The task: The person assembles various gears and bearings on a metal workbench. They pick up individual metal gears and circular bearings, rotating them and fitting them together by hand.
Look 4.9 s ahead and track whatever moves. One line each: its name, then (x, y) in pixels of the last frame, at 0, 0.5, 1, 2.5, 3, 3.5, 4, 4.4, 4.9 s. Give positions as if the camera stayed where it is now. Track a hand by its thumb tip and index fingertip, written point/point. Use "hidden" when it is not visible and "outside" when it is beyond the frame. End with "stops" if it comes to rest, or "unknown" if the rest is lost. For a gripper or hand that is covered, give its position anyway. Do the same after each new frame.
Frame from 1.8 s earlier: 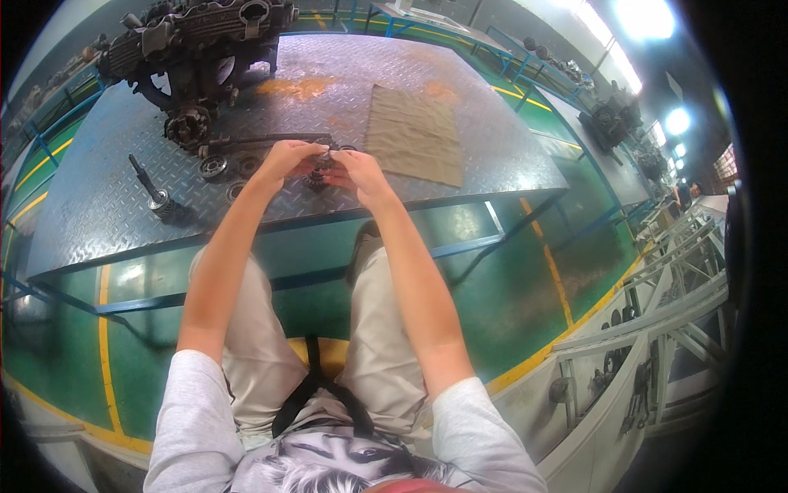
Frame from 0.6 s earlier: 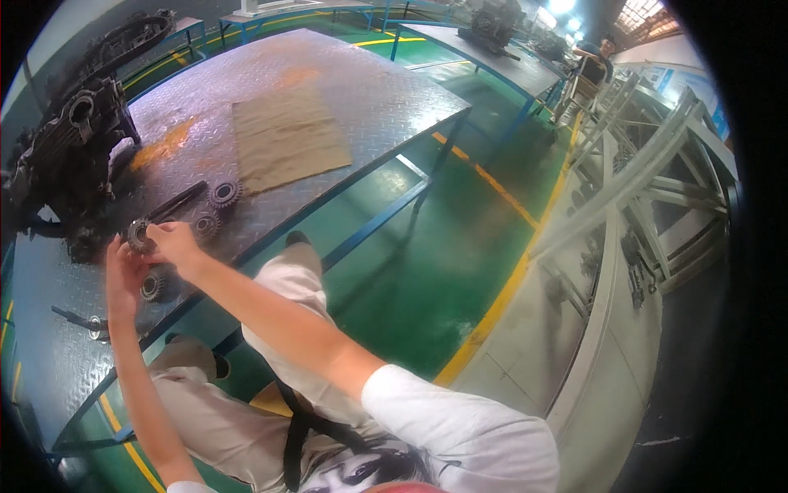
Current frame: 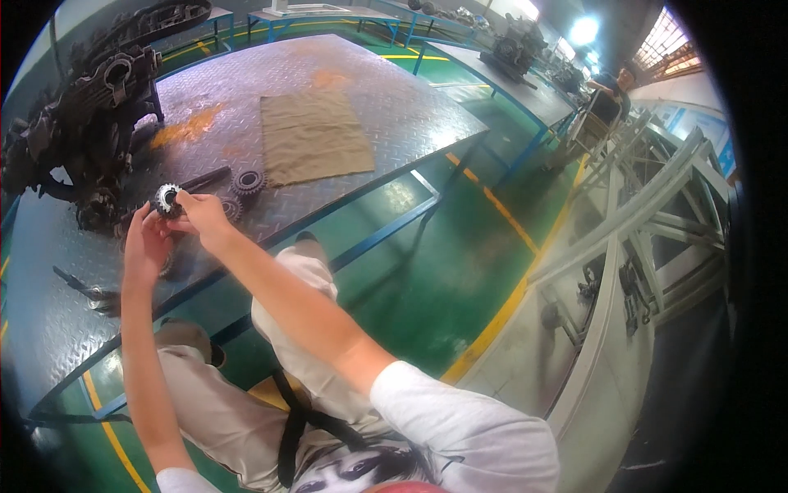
small toothed steel gear: (169, 201) (174, 195) (175, 196) (203, 183) (206, 189) (229, 178) (269, 185) (282, 188) (272, 195)
small dark metal sleeve: hidden hidden hidden (171, 210) (168, 213) (188, 209) (230, 199) stops
left hand: (147, 202)/(160, 209) (154, 201)/(159, 203) (156, 199)/(161, 206) (175, 210)/(162, 201) (171, 212)/(169, 203) (198, 213)/(190, 196) (234, 204)/(228, 187) (232, 207)/(222, 191) (229, 210)/(222, 194)
right hand: (178, 192)/(172, 202) (184, 186)/(176, 196) (185, 187)/(178, 195) (205, 177)/(208, 177) (205, 184)/(212, 176) (225, 177)/(236, 169) (264, 191)/(275, 174) (281, 198)/(289, 180) (275, 204)/(277, 184)

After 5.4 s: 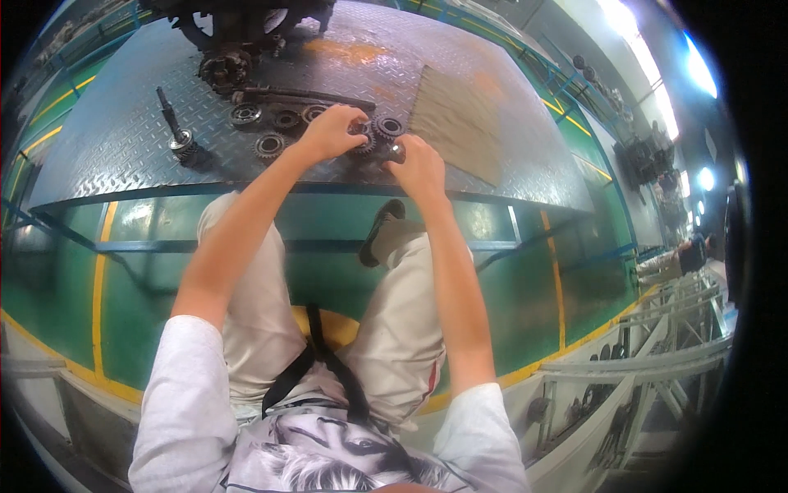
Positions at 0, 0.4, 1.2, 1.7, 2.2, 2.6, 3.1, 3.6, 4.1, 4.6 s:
small dark metal sleeve: (359, 127) (361, 129) (354, 131) (355, 128) (365, 124) (349, 115) (347, 105) (360, 109) (346, 103) (344, 104)
small silver bearing ring: hidden hidden hidden hidden hidden hidden (353, 107) (365, 111) (427, 130) (373, 126)
left hand: (366, 140)/(365, 120) (365, 141)/(365, 122) (354, 141)/(358, 116) (358, 135)/(354, 120) (369, 119)/(365, 122) (346, 107)/(350, 109) (337, 104)/(338, 100) (352, 106)/(352, 107) (351, 105)/(349, 99) (348, 101)/(351, 98)
right hand: (392, 164)/(401, 145) (385, 167)/(394, 148) (380, 165)/(383, 155) (372, 158)/(383, 147) (369, 131)/(380, 122) (351, 119)/(364, 117) (354, 107)/(356, 114) (371, 109)/(368, 113) (418, 131)/(433, 124) (364, 134)/(377, 114)

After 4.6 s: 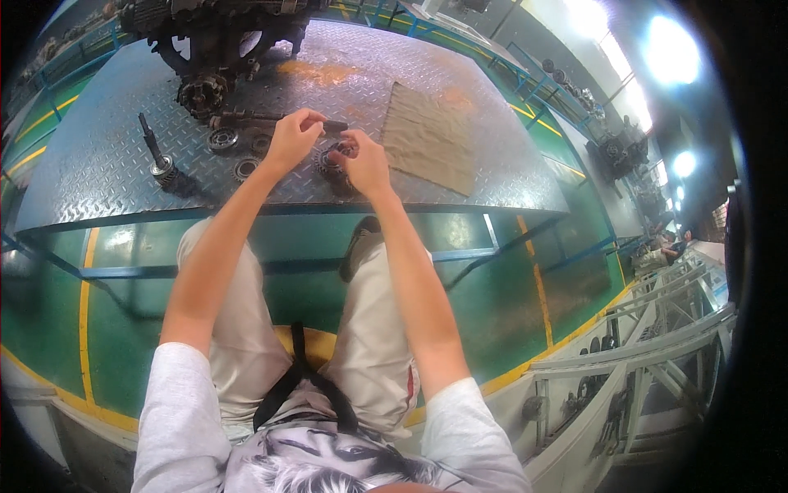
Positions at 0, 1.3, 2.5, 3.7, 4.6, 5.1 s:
small dark metal sleeve: (315, 126) (332, 144) (323, 146) (335, 144) (332, 137) (331, 134)
small silver bearing ring: (343, 145) (377, 158) (366, 157) (350, 149) hidden hidden
left hand: (319, 123)/(321, 120) (335, 153)/(336, 135) (322, 144)/(321, 129) (332, 142)/(326, 140) (324, 122)/(325, 126) (323, 127)/(318, 133)
right hand: (336, 154)/(348, 134) (378, 166)/(385, 154) (359, 166)/(368, 155) (343, 157)/(351, 146) (340, 133)/(333, 134) (342, 132)/(334, 134)

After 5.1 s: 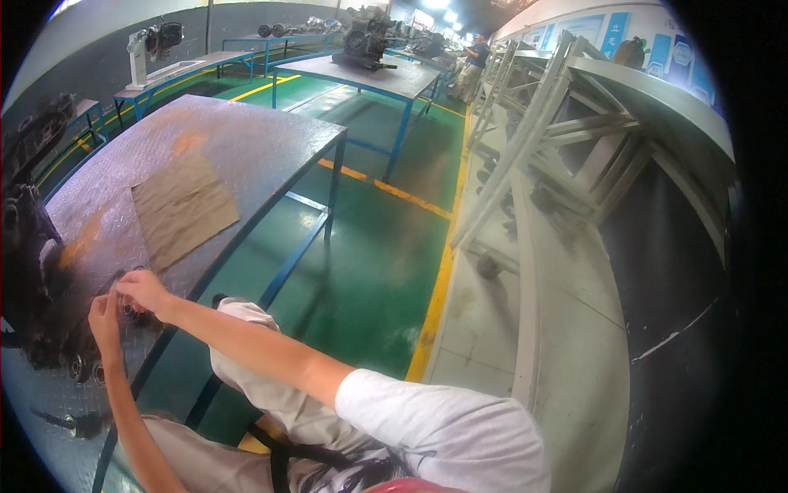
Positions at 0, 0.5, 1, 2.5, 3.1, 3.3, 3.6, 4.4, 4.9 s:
right hand: (118, 284)/(117, 290) (120, 290)/(119, 294) (118, 291)/(121, 296) (120, 308)/(119, 290) stops

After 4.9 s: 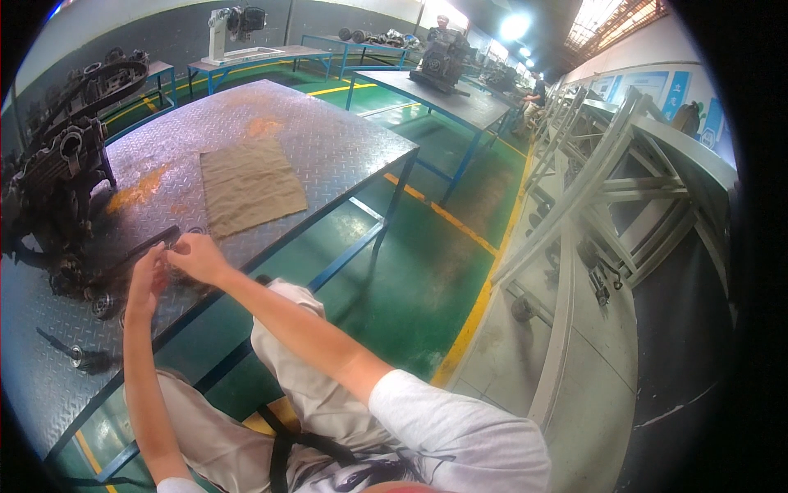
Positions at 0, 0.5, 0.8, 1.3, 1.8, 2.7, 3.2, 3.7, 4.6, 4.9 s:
left hand: (159, 244)/(162, 257) (163, 252)/(160, 262) (164, 254)/(165, 262) (162, 252)/(162, 260) (165, 251)/(165, 257) (159, 248)/(162, 255) (158, 249)/(162, 247) (161, 248)/(164, 242) stops
right hand: (167, 256)/(180, 252) (171, 267)/(174, 246) (170, 268)/(174, 246) (168, 273)/(171, 249) (171, 266)/(177, 240) (171, 253)/(175, 237) (170, 256)/(172, 236) (171, 258)/(171, 239) (174, 262)/(176, 248) (170, 261)/(174, 247)

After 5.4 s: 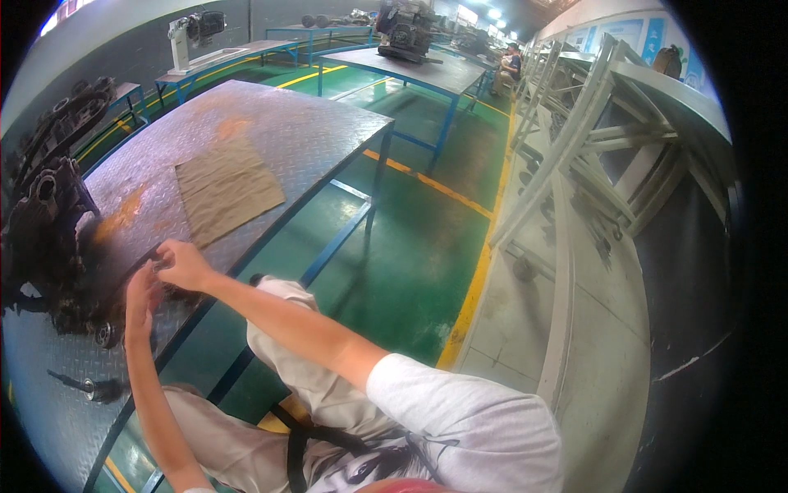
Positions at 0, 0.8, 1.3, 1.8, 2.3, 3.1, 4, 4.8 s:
small toothed steel gear: hidden (200, 271) (200, 271) (200, 271) (200, 270) (198, 266) (166, 272) (151, 268)
small dark metal sleeve: (159, 263) (143, 266) (169, 272) (171, 272) (171, 272) (171, 272) hidden hidden
small silver bearing ring: (162, 260) (196, 227) (196, 231) hidden hidden hidden hidden hidden
left hand: (147, 263)/(153, 266) (151, 263)/(140, 258) (176, 276)/(163, 269) (121, 308)/(112, 304) (144, 346)/(121, 323) (147, 322)/(129, 305) (164, 296)/(153, 277) (169, 273)/(144, 255)
right hand: (160, 272)/(163, 251) (190, 231)/(192, 222) (187, 236)/(189, 227) (194, 274)/(191, 254) (204, 280)/(196, 256) (202, 277)/(194, 247) (168, 283)/(163, 245) (151, 258)/(160, 245)

